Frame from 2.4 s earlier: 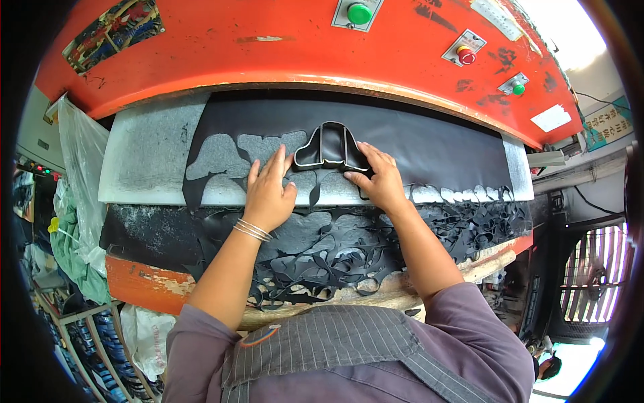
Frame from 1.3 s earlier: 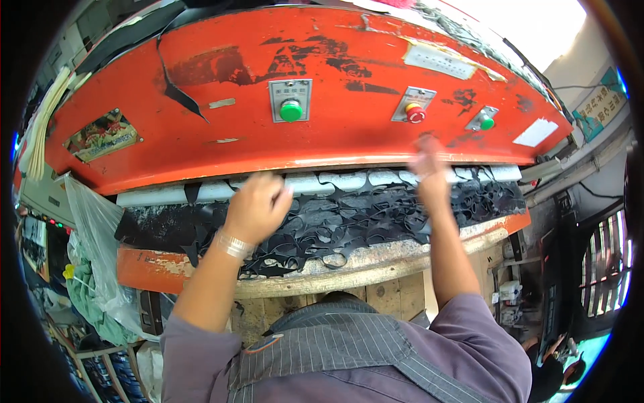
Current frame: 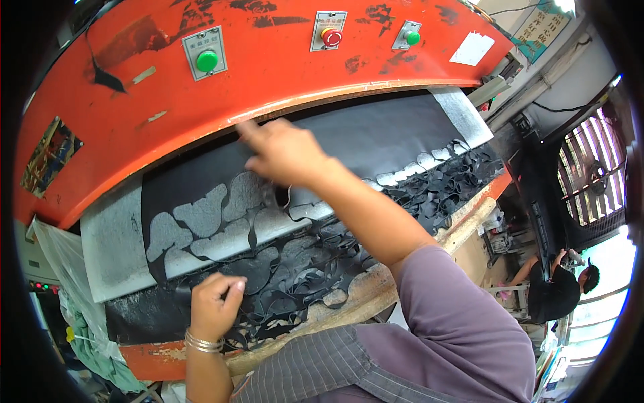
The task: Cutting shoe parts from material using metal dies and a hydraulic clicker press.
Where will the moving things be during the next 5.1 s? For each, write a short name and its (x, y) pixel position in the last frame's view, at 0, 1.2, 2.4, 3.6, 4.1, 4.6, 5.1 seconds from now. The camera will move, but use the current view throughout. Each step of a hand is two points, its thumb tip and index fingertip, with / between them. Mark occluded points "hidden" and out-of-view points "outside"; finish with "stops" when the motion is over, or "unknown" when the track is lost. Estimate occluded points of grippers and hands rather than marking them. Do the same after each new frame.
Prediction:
metal cutting die: (284, 189) (304, 182) hidden (329, 179) (357, 168) (358, 173) (357, 183)
left hand: (241, 285)/(241, 283) (279, 211)/(259, 181) (334, 297)/(326, 308) (350, 259)/(338, 239) (340, 206)/(316, 182) (338, 205)/(319, 184) (325, 207)/(306, 192)
right hand: (256, 168)/(249, 130) (315, 210)/(324, 177) (400, 246)/(389, 217) (323, 162)/(319, 158) (385, 172)/(378, 152) (389, 187)/(382, 163) (407, 159)/(409, 132)

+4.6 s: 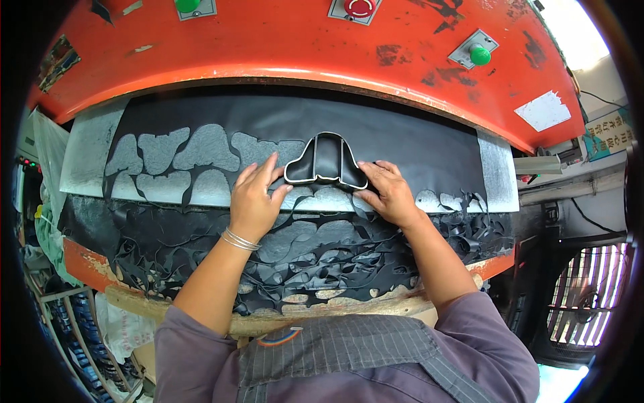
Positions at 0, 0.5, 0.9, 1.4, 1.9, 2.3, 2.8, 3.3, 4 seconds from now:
metal cutting die: (326, 162) (318, 171) (311, 183) (302, 198) (293, 213) (323, 233) (385, 216) (381, 231) (398, 271)
left hand: (287, 187)/(276, 154) (269, 180)/(257, 156) (141, 131)/(139, 152) (300, 313)/(295, 304) (336, 318)/(333, 293) (315, 340)/(312, 316) (339, 238)/(326, 203) (340, 245)/(326, 212) (157, 269)/(165, 251)
right hand: (357, 196)/(360, 165) (387, 171)/(404, 142) (489, 127)/(524, 120) (314, 316)/(313, 298) (298, 220)/(291, 210) (324, 213)/(325, 207) (389, 223)/(410, 201) (371, 251)/(395, 226) (482, 227)/(505, 211)

